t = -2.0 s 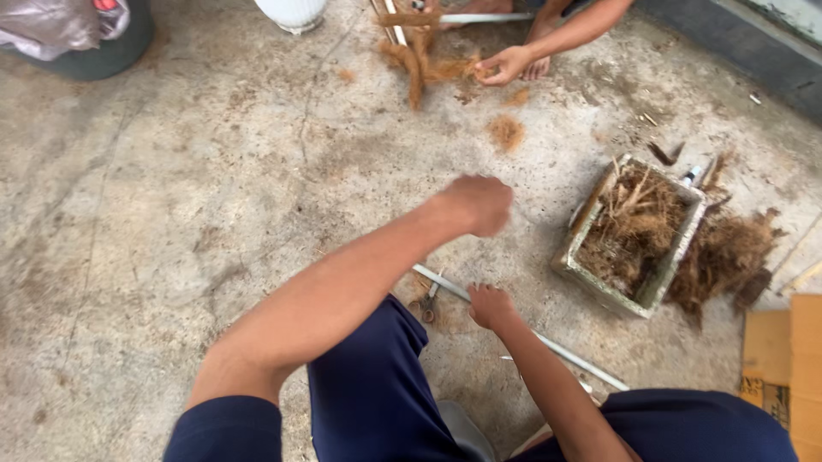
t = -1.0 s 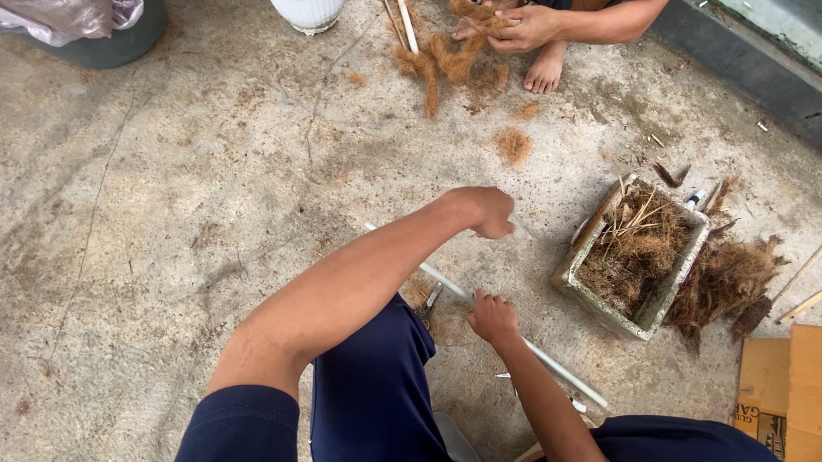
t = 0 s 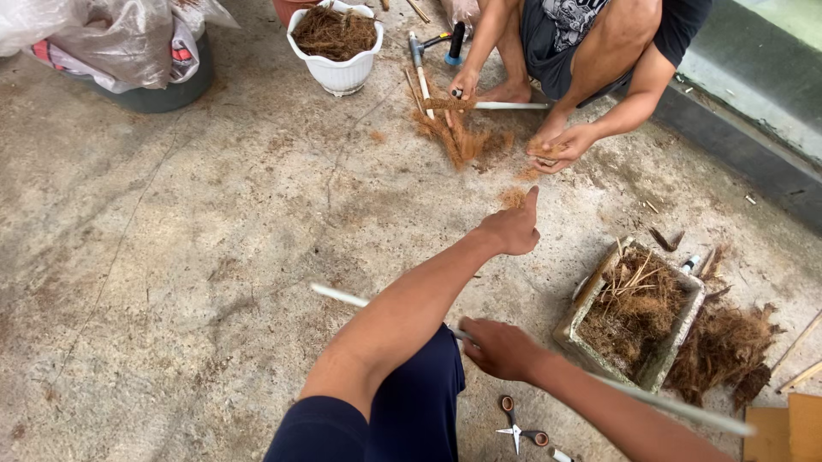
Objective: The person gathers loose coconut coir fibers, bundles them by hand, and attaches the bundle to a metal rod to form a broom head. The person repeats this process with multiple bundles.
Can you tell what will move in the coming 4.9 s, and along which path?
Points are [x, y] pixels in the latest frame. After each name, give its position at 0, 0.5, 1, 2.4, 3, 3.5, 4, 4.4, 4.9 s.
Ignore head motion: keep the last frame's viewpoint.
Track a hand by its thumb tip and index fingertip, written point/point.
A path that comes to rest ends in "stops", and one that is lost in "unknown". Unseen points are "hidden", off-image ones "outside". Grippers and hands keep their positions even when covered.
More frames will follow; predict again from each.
long pale gray rod: [514, 349] [585, 354] [572, 318] [586, 316] [604, 326] [602, 330] [561, 303] [551, 235] [541, 242]
left hand: [532, 237]/[530, 188] [539, 267]/[544, 233] [539, 280]/[509, 289] [464, 166]/[466, 126] [434, 202]/[465, 171] [442, 206]/[460, 167] [436, 187]/[451, 142] [438, 184]/[441, 139] [441, 191]/[448, 147]
right hand: [464, 346]/[465, 334] [499, 347]/[516, 345] [479, 306]/[490, 307] [481, 314]/[492, 305] [497, 318]/[512, 313] [497, 325]/[511, 318] [516, 287]/[524, 288] [545, 233]/[552, 230] [537, 243]/[544, 246]

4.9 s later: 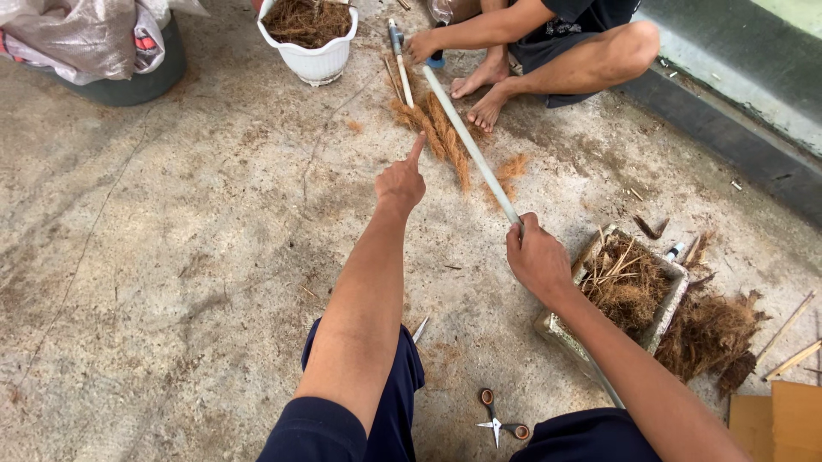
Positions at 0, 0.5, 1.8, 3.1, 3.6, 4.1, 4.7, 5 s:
long pale gray rod: [518, 226] [527, 223] [509, 226] [513, 271] [556, 291] [533, 309] [484, 313] [484, 313]
clear plastic bag of coir: [450, 9] [450, 9] [450, 9] [359, 43] [435, 149] [437, 147] [403, 137] [381, 150]
left hand: [414, 175]/[419, 128] [400, 186]/[415, 143] [380, 183]/[394, 144] [298, 8]/[278, 52] [395, 165]/[384, 180] [442, 172]/[440, 175] [386, 166]/[382, 178] [384, 190]/[394, 202]
right hand: [513, 227]/[521, 230] [516, 227]/[527, 220] [493, 230]/[504, 218] [491, 281]/[496, 280] [552, 316]/[559, 314] [537, 347]/[537, 344] [505, 287]/[504, 271] [429, 198]/[402, 177]

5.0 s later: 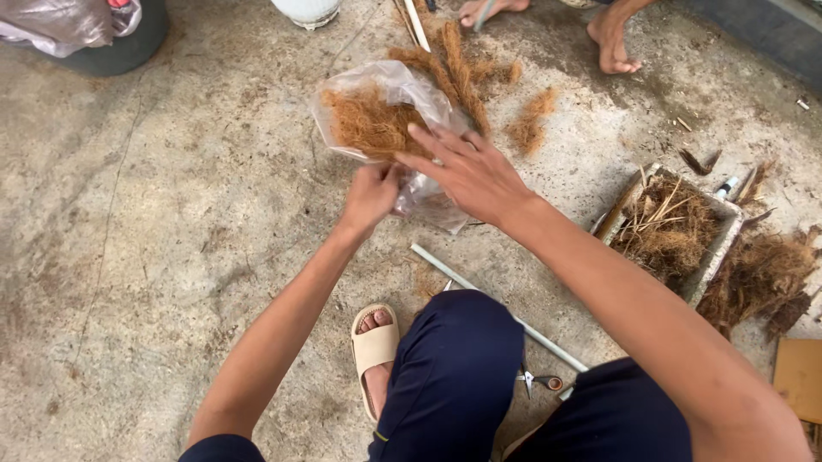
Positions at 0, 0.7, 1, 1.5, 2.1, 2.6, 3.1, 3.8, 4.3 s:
clear plastic bag of coir: [392, 139] [401, 157] [422, 160] [403, 171] [440, 190] [438, 193] [419, 233] [428, 217] [462, 203]
left hand: [400, 168]/[413, 179] [391, 125]/[389, 126] [407, 98]/[412, 99] [350, 127]/[343, 120] [389, 197]/[377, 198] [373, 187]/[358, 198] [424, 198]/[395, 184] [366, 171]/[369, 162] [392, 175]/[385, 164]
right hand: [454, 174]/[419, 154] [454, 196]/[472, 196] [454, 184]/[467, 140] [437, 190]/[437, 181] [445, 218]/[432, 201] [416, 203]/[412, 202] [406, 199]/[410, 182] [420, 256]/[400, 234] [422, 219]/[415, 182]

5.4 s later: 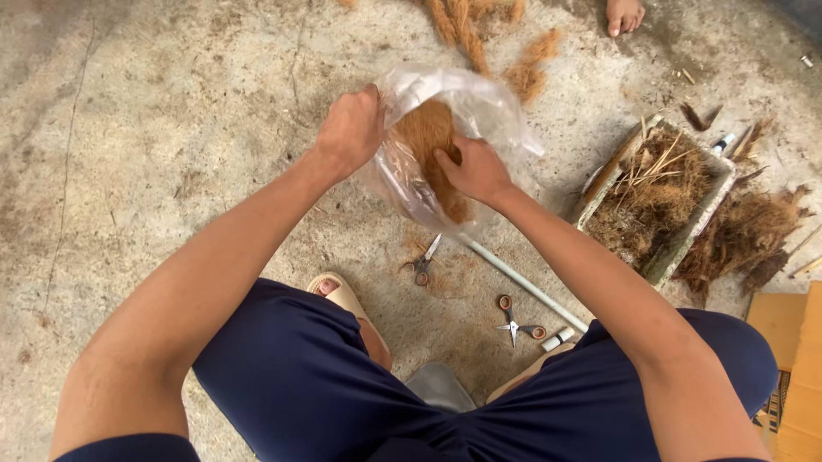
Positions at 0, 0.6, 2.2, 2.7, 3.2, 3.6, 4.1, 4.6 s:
clear plastic bag of coir: [439, 148] [440, 176] hidden hidden [446, 187] [409, 171] [400, 183] [392, 171]
left hand: [370, 111]/[366, 109] [404, 116]/[395, 114] unknown
right hand: [436, 152]/[453, 162] [455, 153]/[449, 144] unknown

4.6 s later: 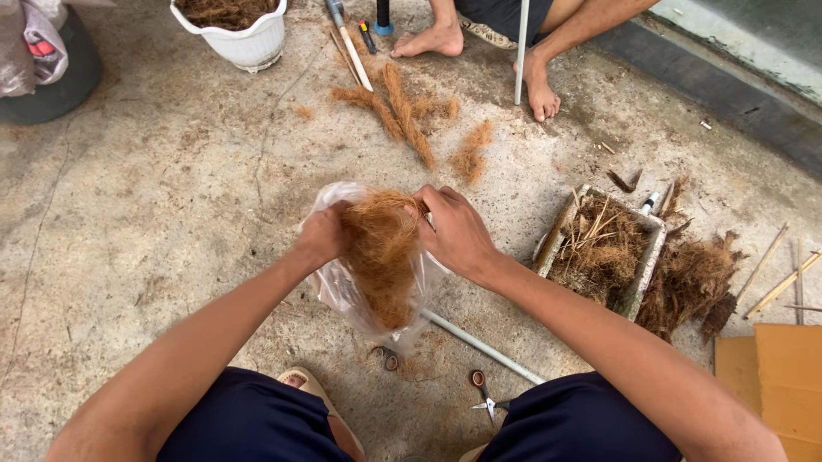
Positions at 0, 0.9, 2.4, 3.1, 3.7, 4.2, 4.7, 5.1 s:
clear plastic bag of coir: [372, 263] [381, 266] [341, 262] [328, 185] [262, 209] [274, 223] stops
bundle of coir fibers: [405, 208] [420, 199] [413, 258] [379, 128] [370, 174] [459, 176] [456, 188] [458, 204]
left hand: [345, 227]/[340, 207] [354, 237]/[356, 221] [372, 247]/[370, 211] [224, 178]/[221, 185] [245, 200]/[210, 172] [457, 188]/[445, 189] [452, 206]/[440, 195] [459, 208]/[452, 199]
right hand: [412, 212]/[419, 205] [427, 206]/[425, 195] [402, 228]/[394, 225] [394, 96]/[382, 97] [379, 145]/[380, 145] [474, 163]/[466, 162] [509, 178]/[504, 161] [481, 204]/[469, 198]

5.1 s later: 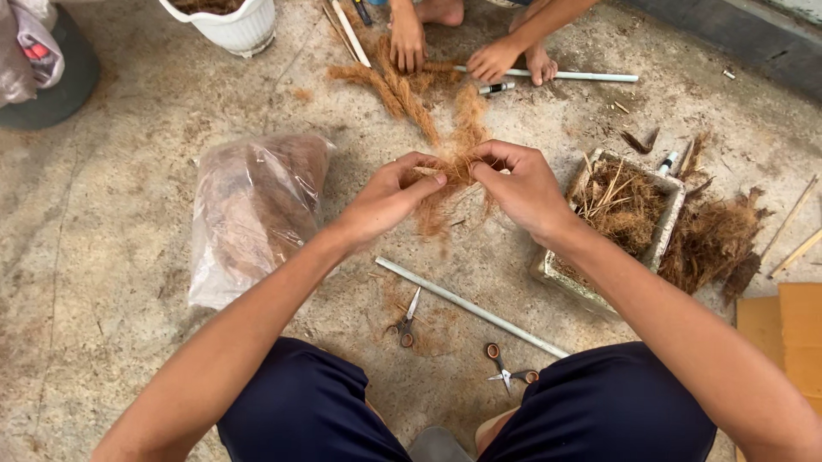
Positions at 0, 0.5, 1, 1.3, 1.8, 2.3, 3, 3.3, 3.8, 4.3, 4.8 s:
bundle of coir fibers: [450, 177] [442, 174] [454, 160] [450, 155] [373, 153] [423, 170] [407, 139] [392, 134] [427, 168] [422, 177] [426, 176]
small tuft of coir fibers: hidden hidden hidden hidden [541, 174] [517, 172] [600, 134] [606, 222] [597, 263] hidden hidden
left hand: [449, 180]/[444, 173] [448, 194]/[444, 187] [452, 179]/[434, 164] [435, 172]/[447, 177] [385, 148]/[398, 165] [414, 159]/[437, 184] [408, 148]/[417, 154] [395, 142]/[401, 155] [421, 153]/[444, 164] [392, 134]/[439, 158] [422, 157]/[428, 202]
right hand: [473, 175]/[461, 170] [485, 158]/[500, 131] [456, 172]/[453, 172] [464, 170]/[468, 176] [560, 132]/[541, 132] [527, 108]/[522, 149] [617, 102]/[589, 112] [623, 213]/[615, 214] [602, 196]/[612, 175] [455, 166]/[453, 168] [463, 155]/[459, 138]

